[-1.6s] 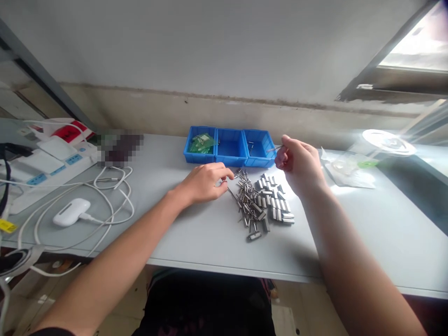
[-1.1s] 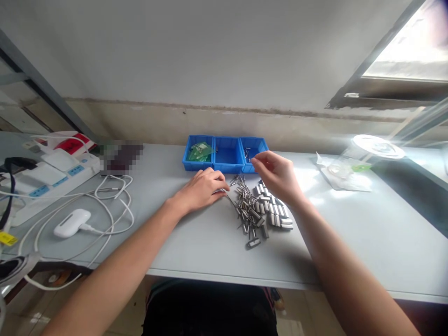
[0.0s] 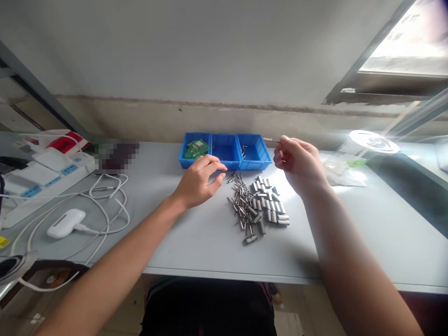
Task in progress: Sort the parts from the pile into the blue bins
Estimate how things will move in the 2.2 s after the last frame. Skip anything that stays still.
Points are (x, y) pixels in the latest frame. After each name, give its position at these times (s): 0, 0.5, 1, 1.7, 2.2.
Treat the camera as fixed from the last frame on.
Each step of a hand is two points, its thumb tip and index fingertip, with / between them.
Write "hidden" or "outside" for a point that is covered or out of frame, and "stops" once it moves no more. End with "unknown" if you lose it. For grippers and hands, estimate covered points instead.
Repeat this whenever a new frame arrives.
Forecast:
left hand: (221, 173)/(226, 172) (222, 176)/(226, 176) (219, 177)/(223, 176) (223, 179)/(227, 180) (225, 182)/(229, 182)
right hand: (280, 138)/(282, 152) (273, 144)/(268, 148) (246, 164)/(250, 173) (233, 194)/(230, 193) (233, 193)/(230, 188)

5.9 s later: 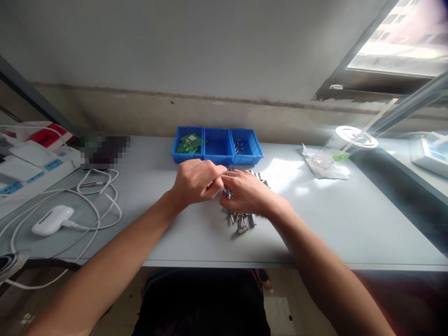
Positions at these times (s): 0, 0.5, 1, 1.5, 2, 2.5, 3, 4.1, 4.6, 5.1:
thin silver screw: hidden hidden (216, 175) (267, 142) (253, 149) hidden hidden hidden hidden hidden
thin silver screw: hidden hidden hidden hidden hidden (224, 195) (224, 195) (228, 168) (248, 150) hidden
left hand: (215, 174)/(225, 174) (209, 171)/(221, 170) (206, 165)/(217, 166) (210, 165)/(219, 165) (223, 187)/(227, 181) (222, 185)/(223, 187) (216, 187)/(219, 188) (222, 168)/(224, 169) (226, 188)/(230, 181) (227, 194)/(232, 191)
right hand: (227, 195)/(223, 193) (227, 195)/(217, 192) (226, 183)/(219, 182) (268, 134)/(273, 147) (257, 142)/(264, 152) (253, 145)/(254, 152) (252, 147)/(252, 154) (230, 160)/(237, 171) (254, 145)/(256, 156) (253, 146)/(252, 153)

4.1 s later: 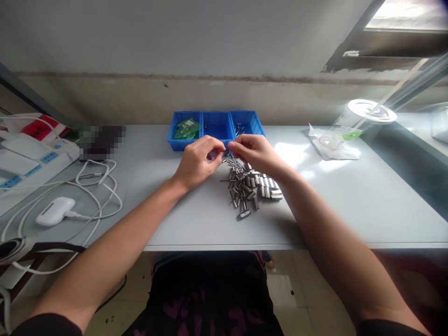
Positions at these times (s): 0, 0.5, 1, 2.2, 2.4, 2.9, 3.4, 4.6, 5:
thin silver screw: (227, 150) (249, 131) hidden hidden hidden hidden hidden hidden hidden
thin silver screw: hidden hidden hidden (224, 169) (225, 168) (225, 151) (226, 148) hidden hidden
left hand: (221, 151)/(223, 152) (226, 172)/(231, 165) (227, 179)/(232, 175) (221, 171)/(225, 170) (221, 170)/(227, 165) (220, 153)/(218, 162) (221, 151)/(219, 159) (221, 162)/(227, 159) (218, 162)/(224, 163)
right hand: (229, 142)/(237, 154) (255, 125)/(258, 136) (254, 126)/(253, 134) (233, 173)/(237, 176) (231, 168)/(239, 173) (229, 143)/(232, 151) (228, 140)/(231, 148) (263, 113)/(267, 133) (239, 138)/(239, 147)

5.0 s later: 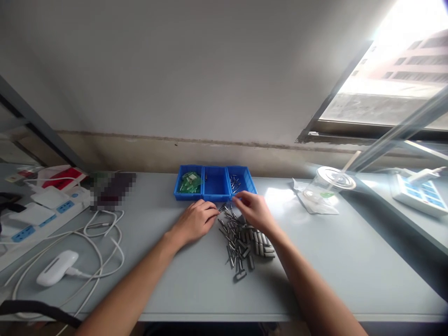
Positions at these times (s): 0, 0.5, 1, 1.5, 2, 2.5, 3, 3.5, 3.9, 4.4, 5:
thin silver screw: hidden hidden (217, 212) (214, 209) (216, 202) (218, 200) (244, 192) hidden hidden hidden hidden
left hand: (215, 216)/(220, 216) (215, 217)/(217, 217) (213, 214)/(214, 215) (215, 210)/(212, 214) (211, 204)/(212, 207) (210, 204)/(211, 206) (217, 216)/(218, 211) (213, 213)/(213, 215) (214, 212)/(212, 214) (213, 211)/(213, 213) (215, 209)/(214, 206)
right hand: (233, 198)/(234, 204) (224, 214)/(225, 214) (224, 216)/(223, 214) (217, 210)/(216, 212) (219, 201)/(221, 210) (223, 200)/(226, 202) (248, 187)/(251, 194) (244, 189)/(245, 194) (243, 190)/(242, 192) (222, 204)/(231, 216) (225, 202)/(231, 213)

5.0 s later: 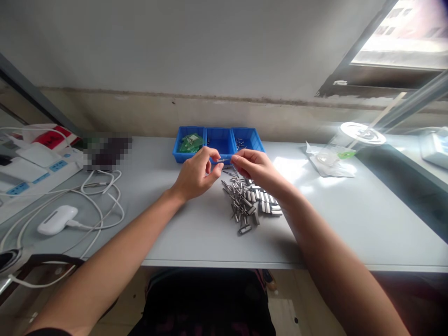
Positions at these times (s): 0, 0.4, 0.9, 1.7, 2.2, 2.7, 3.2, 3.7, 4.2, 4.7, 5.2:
thin silver screw: (225, 161) (250, 149) hidden hidden hidden hidden hidden hidden hidden hidden hidden
thin silver screw: hidden hidden hidden hidden (222, 178) (222, 172) (225, 168) (227, 168) stops
left hand: (219, 165)/(218, 162) (223, 177)/(228, 171) (224, 182)/(229, 176) (222, 181)/(223, 182) (218, 178)/(221, 179) (220, 174)/(219, 179) (222, 170)/(223, 171) (221, 167)/(222, 167) stops
right hand: (231, 155)/(239, 167) (255, 144)/(255, 152) (237, 166)/(237, 168) (229, 185)/(229, 184) (229, 180)/(227, 177) (228, 176)/(225, 174) (227, 171)/(229, 171) (230, 171)/(232, 172) (235, 173)/(232, 173) (236, 172)/(233, 173) (232, 170)/(230, 162)

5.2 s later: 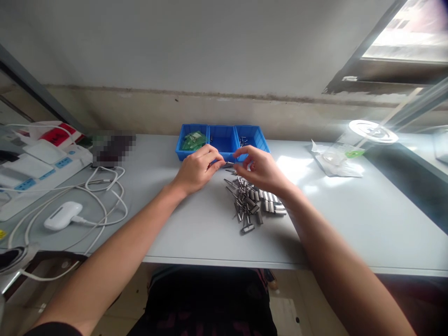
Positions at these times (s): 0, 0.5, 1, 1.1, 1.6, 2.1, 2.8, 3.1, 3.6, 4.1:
thin silver screw: (230, 162) (229, 163) (255, 139) (258, 145) (254, 145) hidden hidden hidden hidden hidden
left hand: (225, 161)/(222, 164) (228, 162)/(217, 170) (225, 174)/(229, 169) (225, 175)/(229, 172) (225, 177)/(230, 175) (229, 183)/(237, 183) (225, 177)/(231, 179) (228, 178)/(234, 178) (224, 169)/(230, 169) (221, 160)/(226, 161)
right hand: (235, 168)/(233, 160) (229, 164)/(222, 157) (262, 132)/(261, 144) (263, 132)/(268, 149) (258, 138)/(259, 151) (254, 142)/(252, 150) (246, 147)/(245, 152) (245, 147)/(243, 152) (241, 152)/(241, 159) (230, 159)/(239, 172)

